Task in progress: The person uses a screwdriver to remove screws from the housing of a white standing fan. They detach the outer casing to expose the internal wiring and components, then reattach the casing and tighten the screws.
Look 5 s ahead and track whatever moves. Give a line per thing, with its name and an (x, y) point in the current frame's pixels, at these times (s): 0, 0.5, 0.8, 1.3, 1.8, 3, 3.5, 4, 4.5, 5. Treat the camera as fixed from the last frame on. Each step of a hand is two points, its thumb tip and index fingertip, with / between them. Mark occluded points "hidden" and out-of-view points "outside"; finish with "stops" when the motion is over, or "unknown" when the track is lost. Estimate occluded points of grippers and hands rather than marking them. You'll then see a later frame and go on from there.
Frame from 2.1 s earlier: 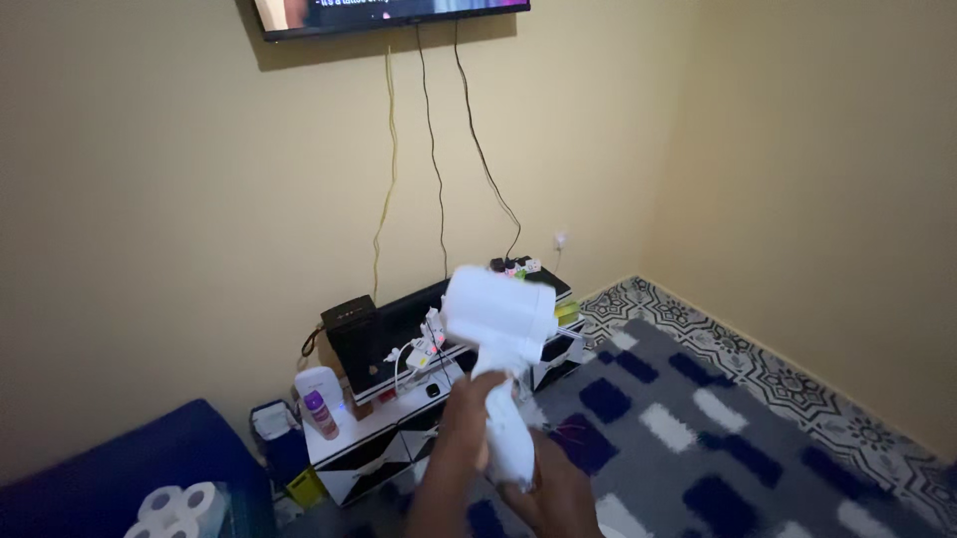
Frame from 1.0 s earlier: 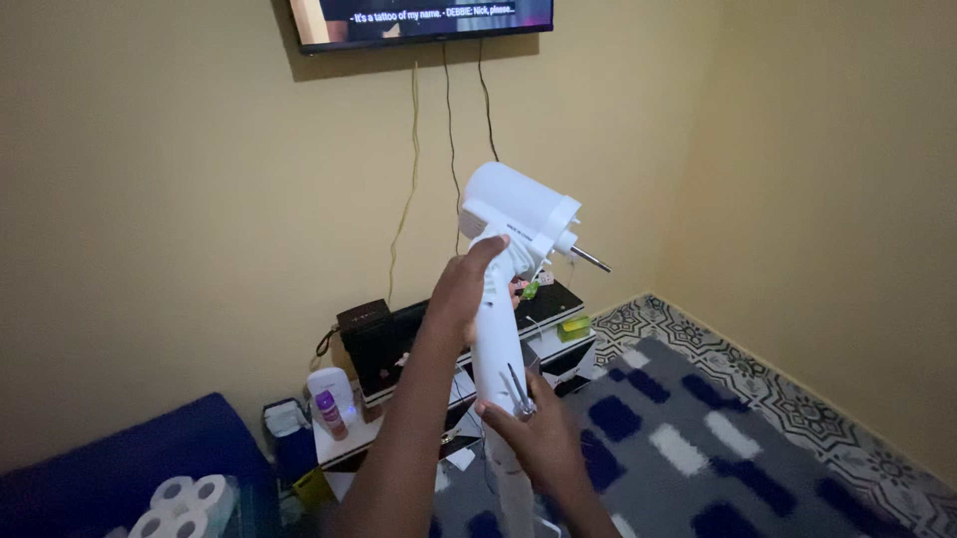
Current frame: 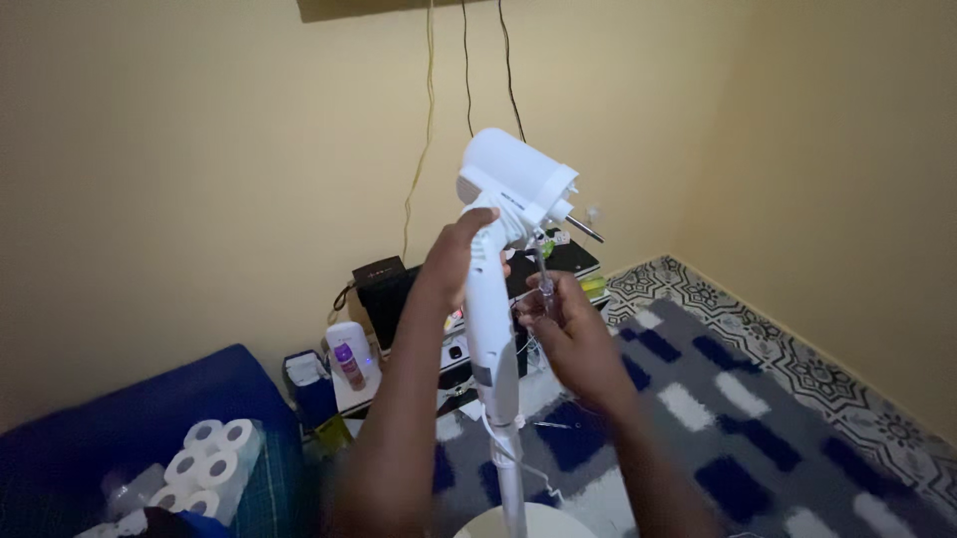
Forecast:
white standing fan: (492, 344) (482, 342) (478, 342) (464, 342) (473, 336) (455, 318) (506, 266) (503, 282) (508, 355) (505, 336)
clear-handled screwdriver: (546, 284) (527, 298) (516, 295) (514, 306) (534, 353) (492, 436) (536, 391) (549, 413) (588, 495) (594, 477)
white fan motor head: (516, 176) (504, 175) (499, 172) (474, 180) (491, 175) (459, 141) (445, 8) (385, 208) (537, 333) (537, 371)
small metal screw: hidden hidden hidden hidden hidden hidden hidden (487, 166) (496, 266) (493, 254)
left hand: (490, 213)/(504, 236) (462, 209)/(484, 229) (453, 210)/(479, 232) (462, 212)/(474, 232) (445, 203)/(473, 217) (399, 160)/(459, 181) (436, 81)/(522, 138) (461, 123)/(502, 167) (462, 227)/(514, 253) (478, 225)/(513, 237)
right hand: (531, 318)/(530, 290) (518, 317)/(526, 288) (521, 312)/(519, 286) (524, 324)/(524, 304) (546, 368)/(539, 350) (480, 450)/(487, 413) (522, 423)/(511, 398) (534, 434)/(519, 413) (566, 486)/(560, 502) (579, 464)/(575, 446)

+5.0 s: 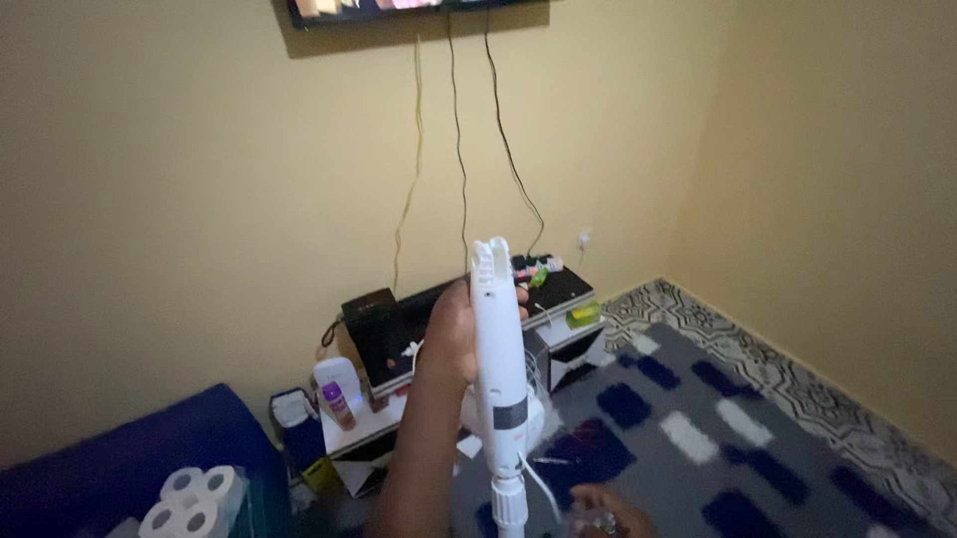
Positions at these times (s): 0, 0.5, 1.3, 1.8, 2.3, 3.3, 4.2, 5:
white standing fan: (502, 377) (484, 352) (498, 358) (504, 354) (508, 351) (518, 351) (527, 353) (533, 347)
clear-handled screwdriver: (598, 520) (590, 410) (527, 298) (542, 292) (549, 289) (535, 280) (545, 282) (562, 276)
white fan motor head: (535, 412) (515, 375) hidden hidden hidden hidden hidden (455, 363)
small metal screw: (489, 294) (471, 271) (483, 270) (499, 268) (505, 266) (515, 268) (529, 266) (539, 261)
left hand: (473, 266)/(508, 277) (460, 240)/(486, 257) (460, 240)/(503, 255) (480, 245)/(505, 255) (482, 243)/(512, 252) (483, 234)/(526, 259) (497, 231)/(525, 267) (507, 228)/(533, 260)
right hand: (583, 506)/(577, 486) (590, 440)/(601, 402) (526, 313)/(532, 297) (540, 304)/(550, 293) (548, 297)/(558, 289) (567, 311)/(567, 295) (561, 312)/(574, 302) (579, 302)/(599, 311)

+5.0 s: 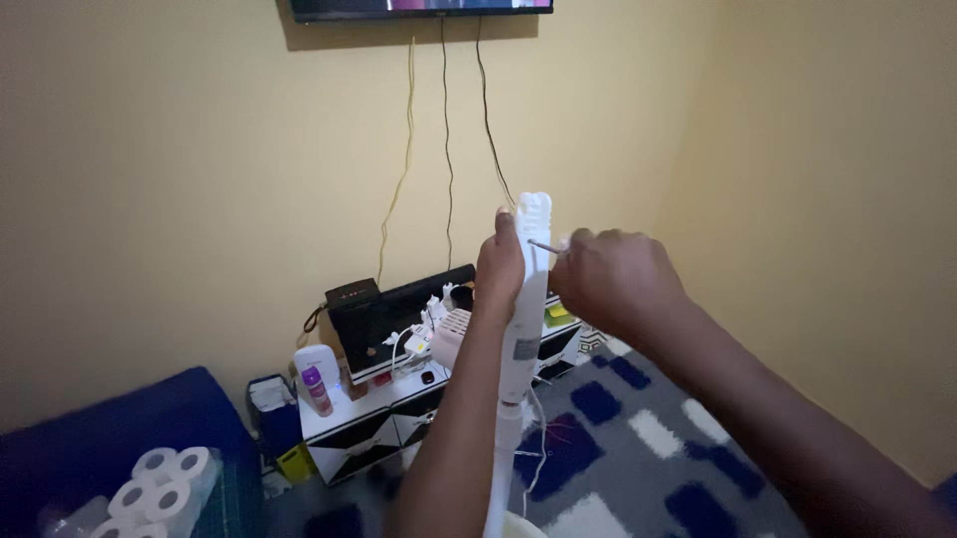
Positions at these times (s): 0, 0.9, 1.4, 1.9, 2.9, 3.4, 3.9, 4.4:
white standing fan: (526, 321) (527, 325) (534, 333) (535, 328) (539, 331) (542, 332) stops
clear-handled screwdriver: (555, 250) (555, 259) (555, 261) (582, 261) (585, 264) (592, 259) (589, 265) (586, 266)
white fan motor head: (453, 338) (457, 342) (465, 354) stops
small metal screw: (531, 241) (531, 246) (536, 251) (541, 246) (550, 245) stops
left hand: (502, 209)/(525, 242) (502, 212)/(531, 251) (506, 218)/(530, 251) (509, 210)/(531, 256) (514, 213)/(536, 249) (521, 215)/(544, 256) stops
right hand: (571, 273)/(589, 281) (569, 267)/(571, 288) (581, 291)/(600, 286) (593, 268)/(588, 284) (594, 268)/(625, 305) (603, 268)/(637, 289) (596, 276)/(624, 277) (600, 285)/(619, 281)

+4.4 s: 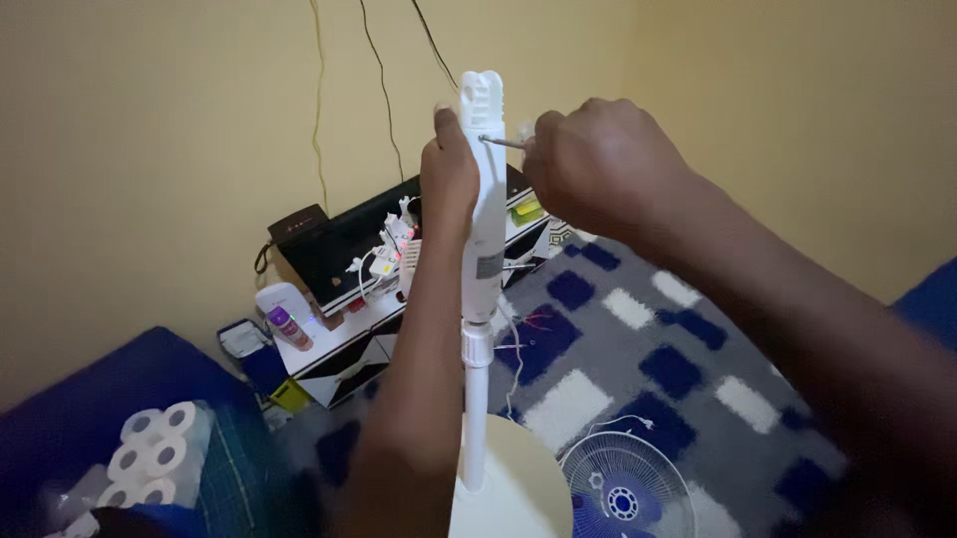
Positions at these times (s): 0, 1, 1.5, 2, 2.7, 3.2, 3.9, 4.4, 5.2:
white standing fan: (484, 239) (482, 238) (478, 238) (477, 237) (476, 239) (480, 252) (480, 242) (479, 256) (466, 267)
clear-handled screwdriver: (519, 145) (515, 142) (514, 146) (497, 140) (522, 154) (477, 140) (525, 131) (594, 193) (643, 262)
white fan motor head: (410, 263) hidden hidden hidden hidden hidden hidden hidden (498, 276)
left hand: (439, 104)/(479, 149) (436, 111)/(472, 152) (432, 108)/(474, 145) (432, 110)/(476, 149) (428, 117)/(466, 156) (432, 124)/(466, 163) (433, 126)/(479, 161) (437, 145)/(472, 166) (425, 170)/(458, 178)
right hand: (537, 164)/(557, 157) (538, 147)/(537, 137) (523, 165)/(544, 143) (541, 153)/(525, 137) (538, 165)/(537, 148) (470, 157)/(482, 148) (500, 152)/(504, 155) (602, 209)/(602, 201) (650, 273)/(646, 267)

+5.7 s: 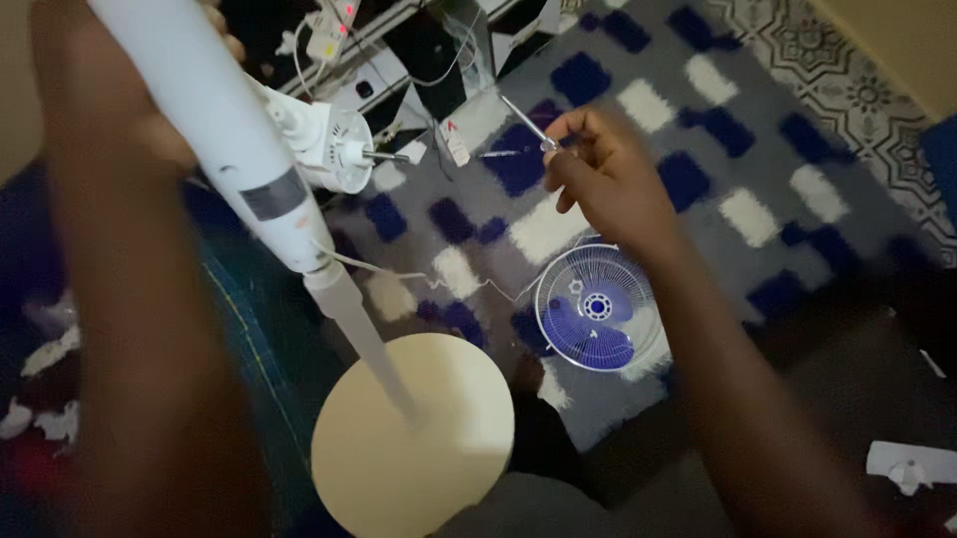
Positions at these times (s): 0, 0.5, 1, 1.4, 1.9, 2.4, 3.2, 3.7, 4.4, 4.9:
white standing fan: (239, 142) (168, 132) (234, 142) (206, 148) (201, 143) (199, 146) (209, 111) (218, 101) (212, 83) (184, 70)
clear-handled screwdriver: (544, 139) (526, 152) (267, 64) outside outside outside outside outside outside outside
white fan motor head: (321, 145) (266, 131) (267, 134) (267, 136) (268, 139) (274, 143) (278, 130) (280, 123) hidden hidden
left hand: outside outside/(171, 16) outside outside outside outside outside outside outside outside
right hand: (552, 151)/(549, 138) (533, 159)/(528, 144) (291, 103)/(297, 57) outside outside outside outside outside outside outside

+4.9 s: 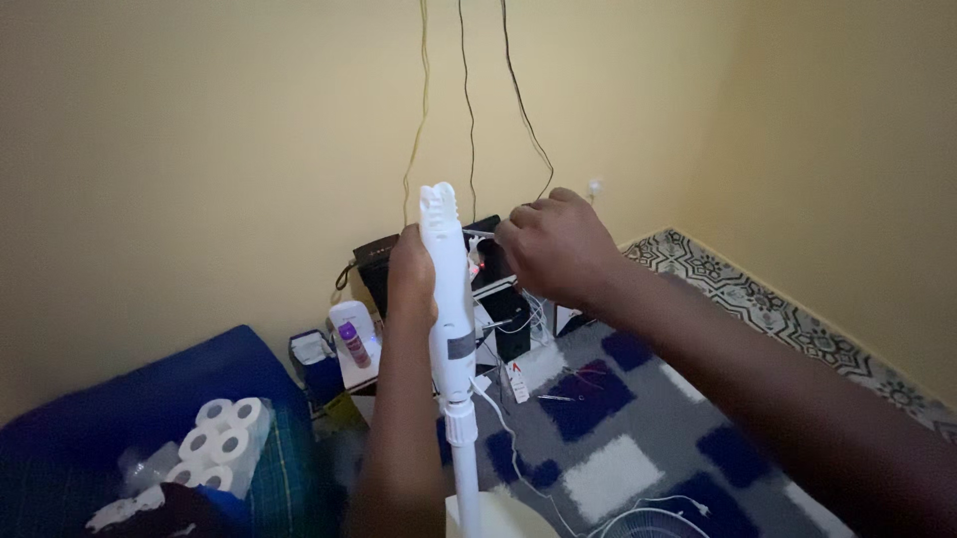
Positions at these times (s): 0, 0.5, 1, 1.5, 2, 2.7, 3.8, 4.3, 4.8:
white standing fan: (452, 317) (457, 312) (458, 310) (468, 306) (461, 307) (464, 307) (467, 316) (468, 325) (461, 327)
clear-handled screwdriver: (489, 235) (497, 232) (495, 234) (508, 233) (503, 232) (507, 235) (509, 218) (511, 220) (540, 326)
left hand: (420, 220)/(453, 230) (429, 215)/(459, 228) (416, 201)/(456, 208) (432, 196)/(475, 217) (423, 196)/(473, 212) (442, 209)/(469, 224) (450, 214)/(474, 229) (453, 223)/(477, 234) (439, 227)/(465, 244)
right hand: (509, 253)/(521, 248) (510, 242)/(518, 237) (509, 245)/(506, 229) (517, 243)/(521, 229) (519, 247)/(527, 236) (519, 246)/(527, 238) (488, 236)/(484, 232) (490, 243)/(487, 254) (539, 340)/(538, 349)

